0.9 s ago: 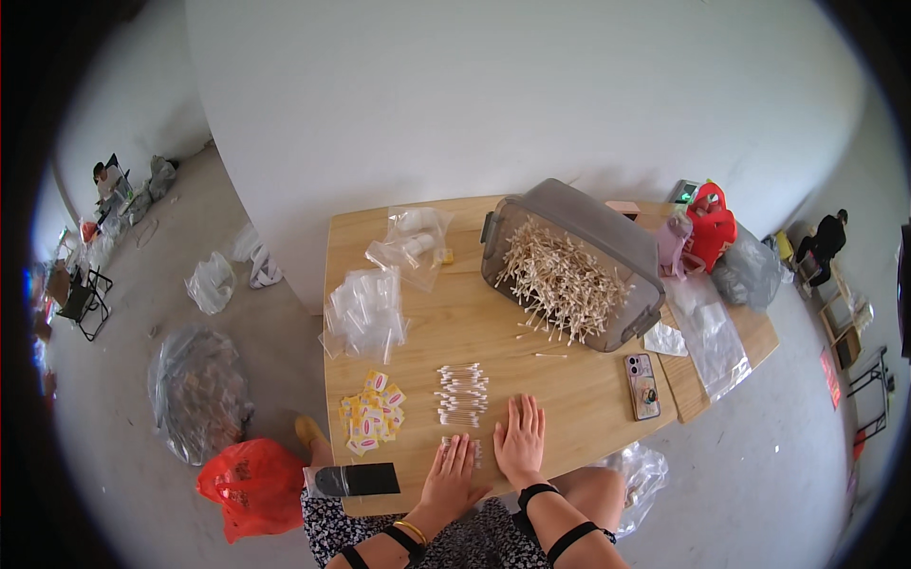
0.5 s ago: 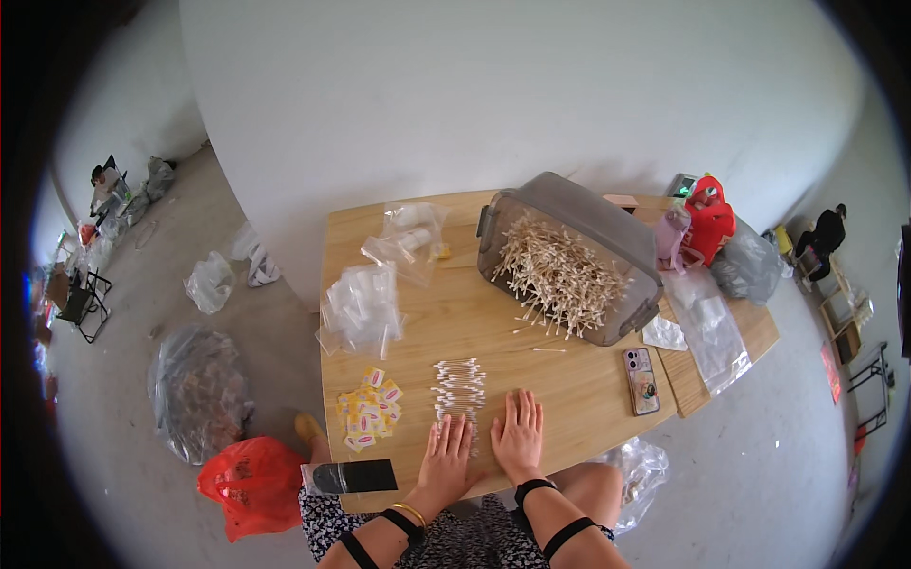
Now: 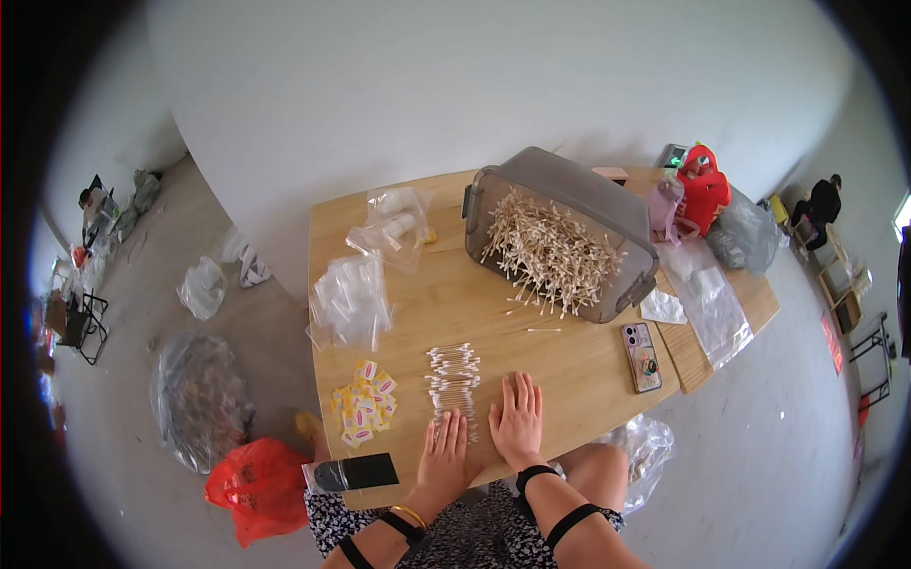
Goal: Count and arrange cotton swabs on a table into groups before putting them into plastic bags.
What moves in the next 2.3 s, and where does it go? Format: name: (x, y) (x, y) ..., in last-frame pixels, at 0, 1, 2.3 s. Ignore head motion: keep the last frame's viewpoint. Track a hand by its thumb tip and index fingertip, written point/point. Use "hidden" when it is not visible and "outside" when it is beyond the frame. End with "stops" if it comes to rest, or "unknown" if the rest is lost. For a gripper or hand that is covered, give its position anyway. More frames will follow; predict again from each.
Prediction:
left hand: (487, 461)/(459, 417) (488, 408)/(454, 366) (447, 351)/(428, 321)
right hand: (493, 408)/(508, 379) (491, 408)/(505, 380) (459, 346)/(454, 323)

